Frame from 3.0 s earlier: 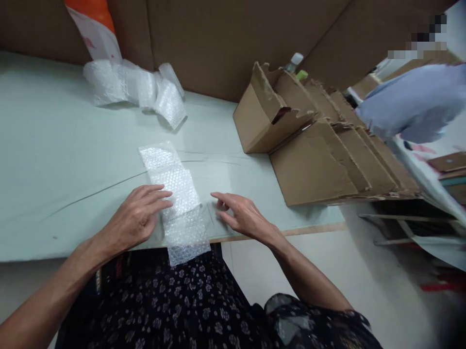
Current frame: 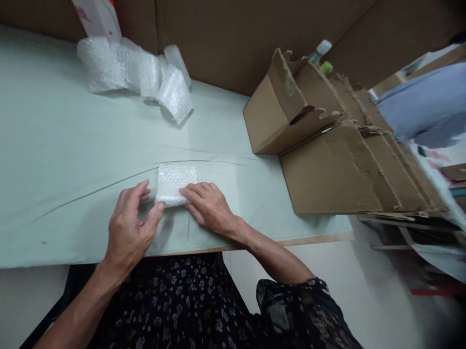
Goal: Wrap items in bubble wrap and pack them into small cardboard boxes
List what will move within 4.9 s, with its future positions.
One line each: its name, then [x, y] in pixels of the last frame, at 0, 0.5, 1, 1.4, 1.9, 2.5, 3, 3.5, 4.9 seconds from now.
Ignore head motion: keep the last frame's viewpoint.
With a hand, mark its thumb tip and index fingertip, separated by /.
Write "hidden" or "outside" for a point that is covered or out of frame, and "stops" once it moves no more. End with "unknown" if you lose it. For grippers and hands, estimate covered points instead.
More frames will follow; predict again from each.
folded bubble wrap strip: [175, 188] [176, 208] [196, 204] [190, 209] [205, 278] [204, 288] [211, 94] [201, 163] [219, 152]
small cardboard box with snack packets: [287, 109] [287, 109] [287, 109] [280, 110] [200, 153] [217, 152] [206, 152] [205, 148] [204, 152]
left hand: [161, 202]/[150, 183] [178, 212]/[159, 188] [195, 210]/[183, 193] [184, 210]/[176, 199] [196, 291]/[206, 270] [194, 290]/[189, 252] [171, 195]/[185, 153] [163, 190]/[189, 169] [147, 191]/[84, 135]
right hand: [186, 204]/[178, 194] [184, 221]/[185, 190] [233, 157]/[240, 143] [291, 114]/[284, 116] [257, 214]/[244, 208] [248, 330]/[276, 237] [230, 122]/[225, 109] [211, 166]/[207, 163] [301, 125]/[285, 117]

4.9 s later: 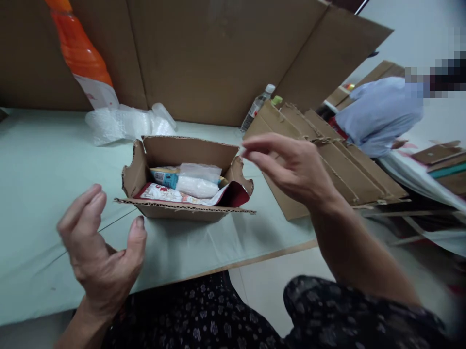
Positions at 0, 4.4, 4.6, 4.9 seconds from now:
small cardboard box with purple-and-white packs: [269, 121] [269, 121] [268, 130] [256, 135]
right hand: [248, 156]/[238, 151] [259, 129]/[271, 111] [269, 120]/[277, 124] [262, 134]/[258, 136]

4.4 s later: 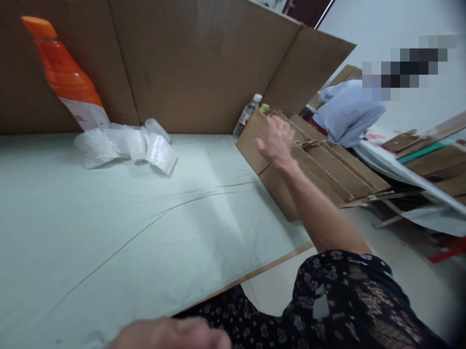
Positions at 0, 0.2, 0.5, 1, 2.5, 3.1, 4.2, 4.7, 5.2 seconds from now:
small cardboard box with purple-and-white packs: [258, 141] [263, 140] [253, 147] [159, 218] [105, 203] [105, 196] [126, 171] [126, 171] [128, 167]
square bubble wrap sheet: [161, 154] [161, 154] [161, 154] [161, 154] [201, 188] [207, 187] [188, 218] [164, 269] [166, 267]
right hand: [254, 138]/[264, 121] [262, 129]/[269, 132] [258, 144]/[254, 145] [252, 174]/[243, 171] [207, 191]/[204, 189] [171, 204]/[164, 180] [189, 245]/[190, 245] [192, 227]/[190, 229] [171, 192]/[176, 168]

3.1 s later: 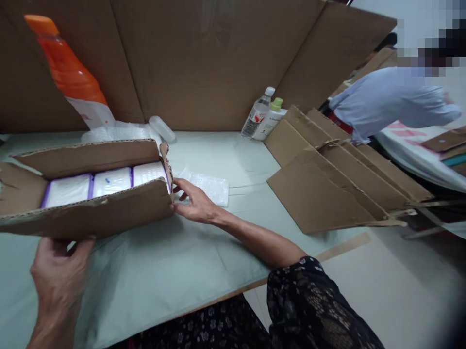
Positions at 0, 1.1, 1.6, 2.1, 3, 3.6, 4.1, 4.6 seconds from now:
small cardboard box with purple-and-white packs: [98, 197] [119, 172] [119, 172] [124, 167] [149, 158] stops
square bubble wrap sheet: [208, 189] [186, 220] [159, 272] [162, 269] [160, 267] [157, 269] [154, 255] [152, 245]
left hand: [96, 232]/[76, 226] [166, 265]/[157, 235] [118, 314]/[131, 285] [98, 192]/[81, 176] [137, 268]/[142, 248] [103, 342]/[129, 302] [115, 293]/[120, 287] [107, 276]/[108, 271]
right hand: [168, 205]/[163, 180] [184, 250]/[186, 250] [187, 232]/[185, 233] [170, 193]/[177, 167] [183, 249]/[170, 236] [215, 266]/[197, 264] [188, 245]/[186, 230] [188, 245]/[184, 217]

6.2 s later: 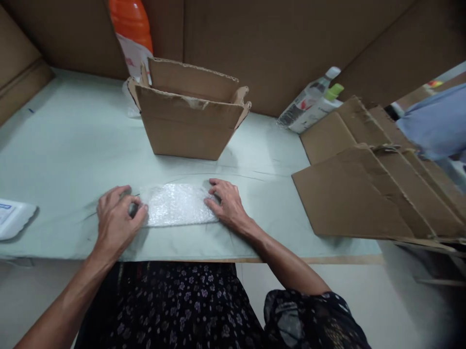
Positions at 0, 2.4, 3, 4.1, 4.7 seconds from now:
small cardboard box with purple-and-white packs: [189, 115] [194, 109] [212, 122] [28, 61] [12, 42]
square bubble wrap sheet: [176, 205] [194, 91] [210, 104] [15, 41] outside
left hand: [143, 204]/[139, 205] [151, 69]/[147, 80] [185, 147]/[170, 119] [67, 117]/[31, 98] [68, 122]/[58, 113]

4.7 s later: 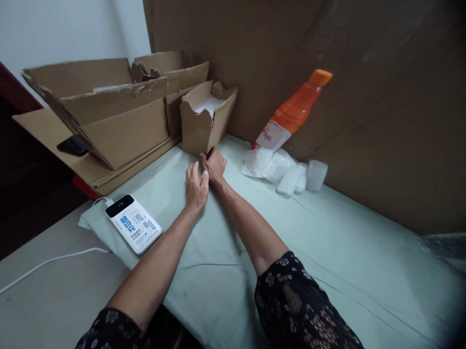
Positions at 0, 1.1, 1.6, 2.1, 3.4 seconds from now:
left hand: [204, 171]/[199, 160] [188, 153]/[184, 149] unknown
right hand: [203, 153]/[209, 151] [212, 162]/[207, 161] [212, 161]/[207, 161] [213, 161]/[207, 161] [208, 162]/[206, 153]

